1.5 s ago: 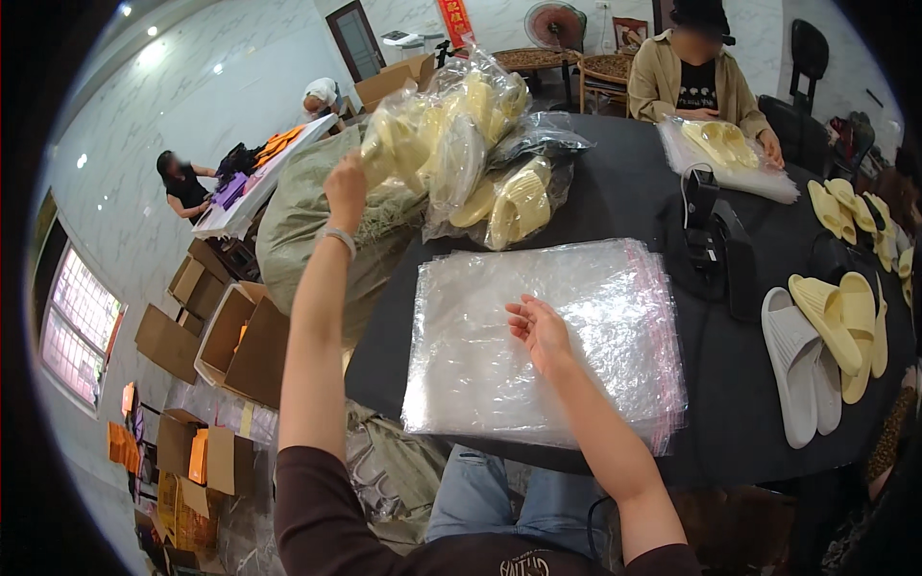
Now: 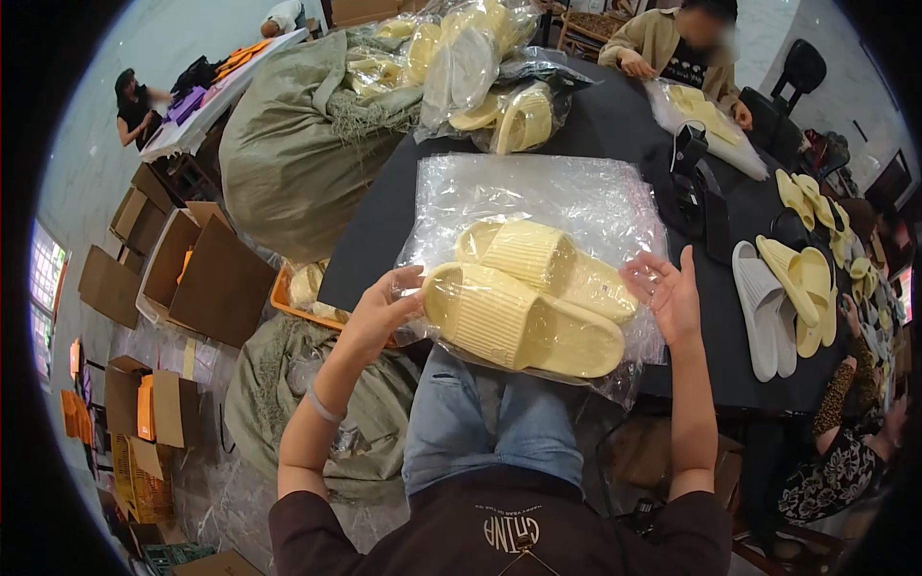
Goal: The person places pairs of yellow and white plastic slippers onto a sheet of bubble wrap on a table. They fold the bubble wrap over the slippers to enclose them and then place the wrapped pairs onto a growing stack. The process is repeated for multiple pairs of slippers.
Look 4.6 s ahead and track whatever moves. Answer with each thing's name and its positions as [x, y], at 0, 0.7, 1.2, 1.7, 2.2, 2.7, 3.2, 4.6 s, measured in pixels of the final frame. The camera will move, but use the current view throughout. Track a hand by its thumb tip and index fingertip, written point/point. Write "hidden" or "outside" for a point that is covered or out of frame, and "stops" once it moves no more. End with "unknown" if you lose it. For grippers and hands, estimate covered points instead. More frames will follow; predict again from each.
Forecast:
pair of yellow slippers: [527, 298] [549, 234] [544, 235] [542, 236] [534, 232] [560, 226] [564, 224] [707, 224]
clear plastic bag: [527, 305] [546, 232] [541, 237] [540, 236] [532, 238] [537, 235] [537, 235] [546, 247]
left hand: [421, 293]/[420, 273] [461, 286]/[441, 251] [448, 312]/[443, 244] [447, 279]/[432, 236] [449, 286]/[440, 247] [440, 245]/[405, 201] [461, 159]/[445, 168] [467, 216]/[451, 188]
right hand: [671, 251]/[643, 253] [640, 180]/[629, 181] [648, 235]/[634, 242] [606, 252]/[599, 220] [540, 236]/[540, 216] [568, 224]/[568, 204] [566, 224]/[568, 206] [706, 213]/[718, 213]

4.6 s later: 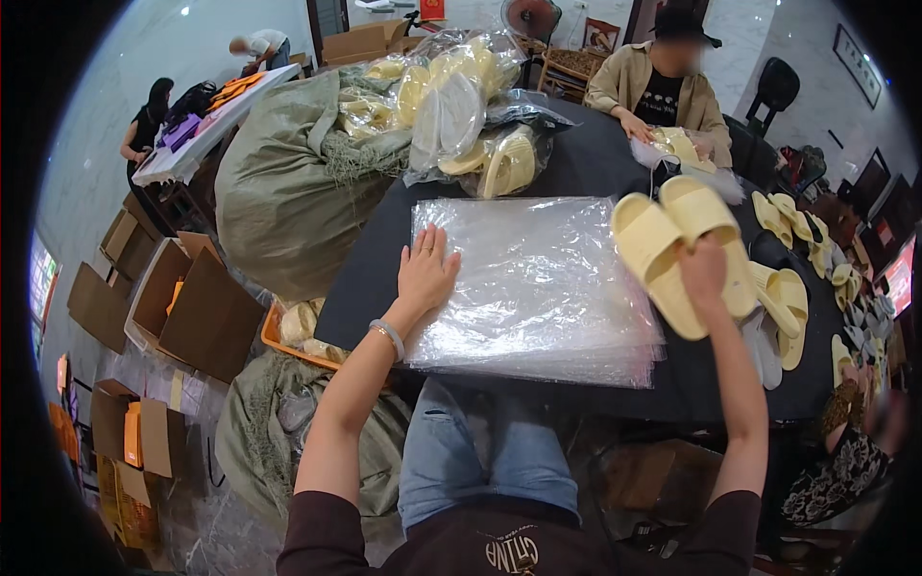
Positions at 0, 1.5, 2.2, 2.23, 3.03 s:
pair of yellow slippers: [683, 253] [588, 260] stops
clear plastic bag: [530, 285] [509, 291] stops
right hand: [681, 243]/[693, 242] [588, 248]/[604, 243] stops

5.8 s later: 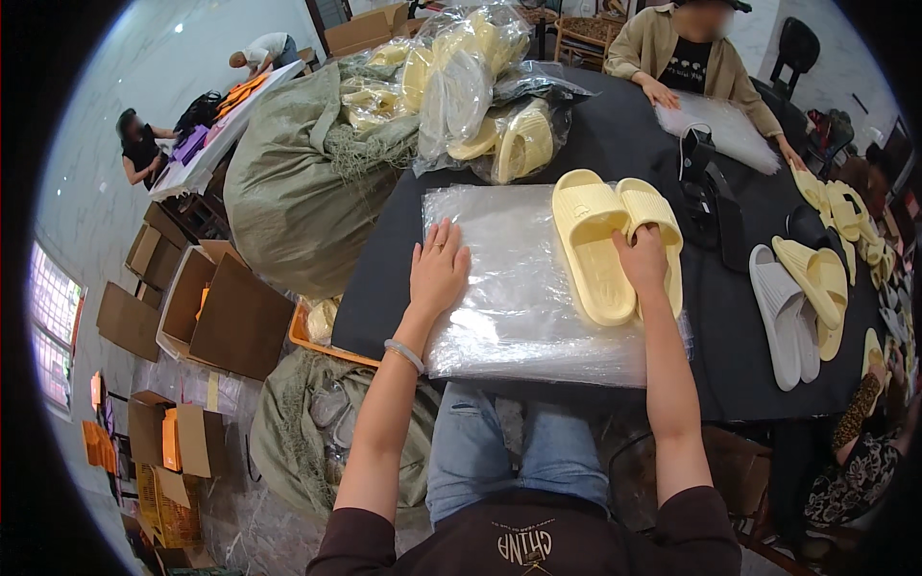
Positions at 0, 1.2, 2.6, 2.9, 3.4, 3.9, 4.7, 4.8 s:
pair of yellow slippers: [617, 245] [617, 245] [617, 245] [617, 244] [616, 245] [616, 244] [569, 241] [513, 291]
right hand: [615, 235]/[630, 228] [616, 234]/[631, 228] [616, 235]/[630, 229] [616, 235]/[631, 228] [616, 234]/[631, 228] [615, 234]/[631, 227] [579, 251]/[594, 240] [535, 293]/[549, 278]

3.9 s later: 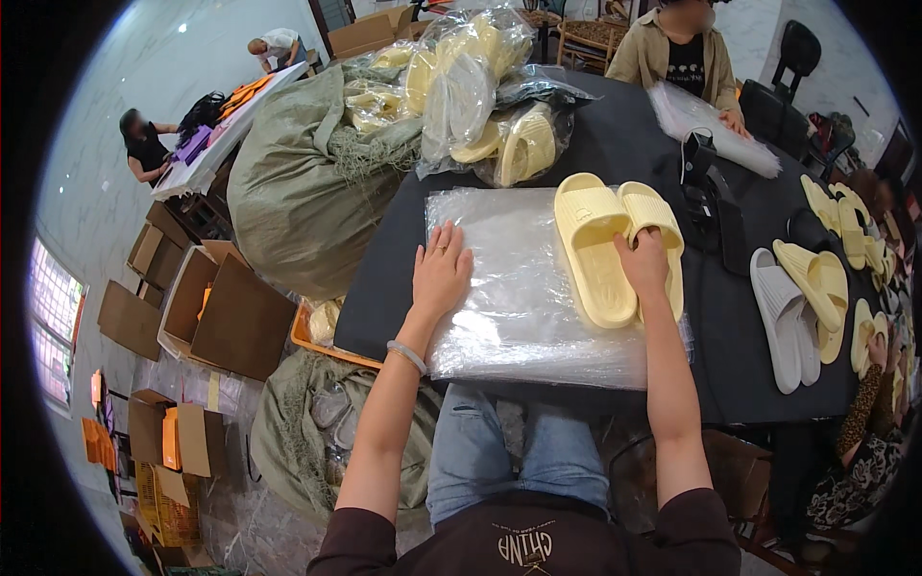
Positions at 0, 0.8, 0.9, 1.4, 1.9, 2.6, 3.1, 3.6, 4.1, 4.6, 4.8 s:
pair of yellow slippers: [618, 248] [571, 244] [515, 293] [599, 296] [606, 229] [607, 244] stops
right hand: [617, 237]/[633, 231] [581, 254]/[595, 243] [537, 295]/[551, 281] [602, 290]/[616, 278] [610, 221]/[627, 214] [608, 233]/[624, 232] stops

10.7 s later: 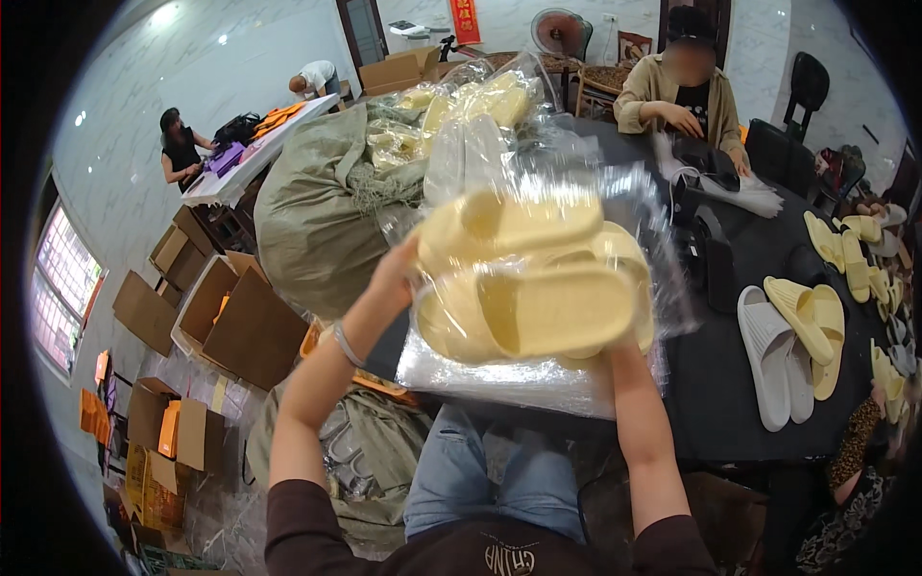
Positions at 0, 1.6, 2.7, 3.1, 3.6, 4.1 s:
pair of yellow slippers: [612, 274] [791, 293] [791, 293] [791, 293] [791, 293] [819, 257]
bagged pair of yellow slippers: [521, 274] [517, 317] [534, 312] stops
pair of gray-white slippers: [774, 360] [774, 360] [774, 360] [774, 360] [778, 355] [808, 328]
pair of yellow slippers: [810, 327] [810, 327] [810, 327] [810, 327] [810, 327] [848, 314]
left hand: [422, 230]/[437, 231] [439, 283]/[441, 289] [442, 290]/[434, 281] [435, 293]/[435, 282] stops
right hand: [603, 272]/[601, 259] [699, 287]/[698, 272] [625, 256]/[644, 240] [728, 348]/[739, 327] [764, 372]/[772, 361] [795, 345]/[802, 337]

